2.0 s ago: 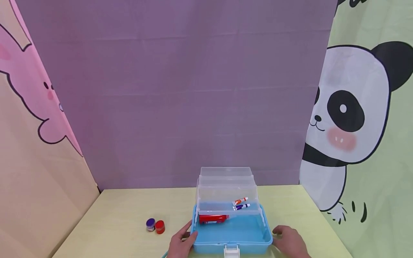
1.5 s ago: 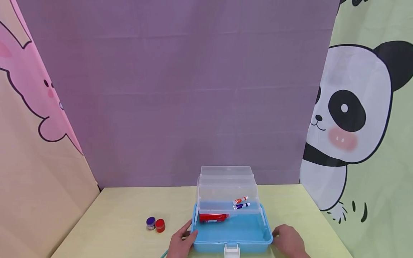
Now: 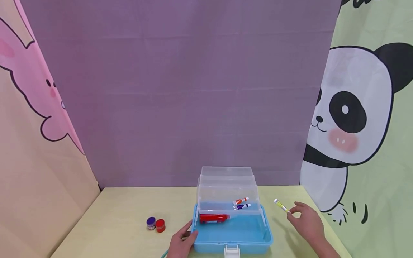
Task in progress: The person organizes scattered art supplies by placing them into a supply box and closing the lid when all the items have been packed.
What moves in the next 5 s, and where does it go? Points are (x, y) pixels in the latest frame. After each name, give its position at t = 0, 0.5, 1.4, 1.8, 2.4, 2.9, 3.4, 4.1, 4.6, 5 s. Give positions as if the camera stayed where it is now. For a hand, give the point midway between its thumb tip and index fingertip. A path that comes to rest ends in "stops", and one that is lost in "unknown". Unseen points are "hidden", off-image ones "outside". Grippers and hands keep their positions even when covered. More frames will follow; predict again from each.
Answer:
yellow paint tube: (281, 206) (272, 200) (251, 192) (239, 192) (231, 192) (228, 193) (226, 198) (225, 204) stops
right hand: (281, 212) (274, 205) (253, 195) (242, 194) (233, 193) (229, 194) unknown

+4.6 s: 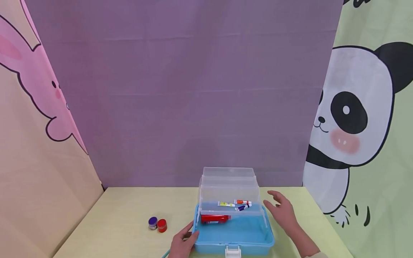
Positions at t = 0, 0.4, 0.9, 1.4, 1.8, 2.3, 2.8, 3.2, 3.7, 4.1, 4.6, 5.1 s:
left hand: (191, 223) (191, 223) (191, 224) (191, 224) (191, 224) (186, 225) (175, 223) (156, 215) (146, 216) (147, 218) (151, 220) (150, 220)
right hand: (259, 194) (259, 204) (256, 214) (256, 219) stops

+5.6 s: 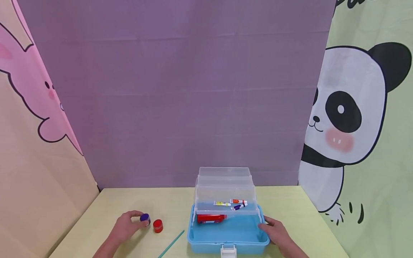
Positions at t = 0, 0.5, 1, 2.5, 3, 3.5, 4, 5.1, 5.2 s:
purple paint jar: (145, 219) (152, 206) (171, 191) (202, 176) (204, 181) stops
left hand: (143, 215) (150, 203) (168, 188) (198, 174) (198, 170) (191, 174) (183, 187) (155, 226) (156, 224)

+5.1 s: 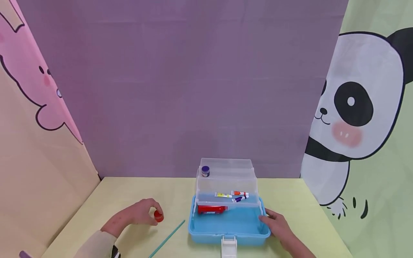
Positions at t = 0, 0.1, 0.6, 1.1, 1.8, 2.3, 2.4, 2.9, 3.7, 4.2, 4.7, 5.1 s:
red paint jar: (159, 216) (159, 215) (158, 217) (158, 216) (160, 209) (164, 201) (166, 199) (177, 187) (191, 176) (202, 167) (211, 163) (212, 164)
left hand: (155, 217) (156, 215) (156, 215) (156, 214) (159, 208) (162, 200) (163, 198) (174, 186) (188, 176) (199, 168) (207, 163) (209, 164)

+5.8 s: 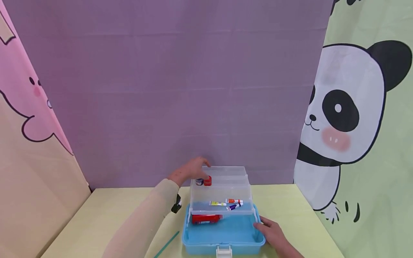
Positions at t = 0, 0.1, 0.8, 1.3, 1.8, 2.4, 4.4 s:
left hand: (205, 172) (204, 172) (198, 175) (188, 180) (175, 191) (160, 223) unknown

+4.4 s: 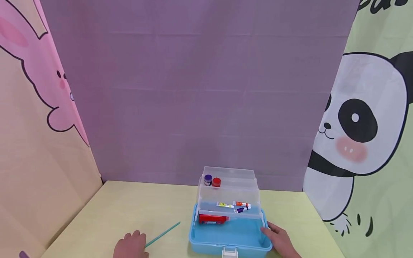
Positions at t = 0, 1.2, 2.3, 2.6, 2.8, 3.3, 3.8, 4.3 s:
thin teal paintbrush: hidden (161, 236) (172, 186) (184, 177) (190, 173) (201, 167) (213, 163) (227, 162)

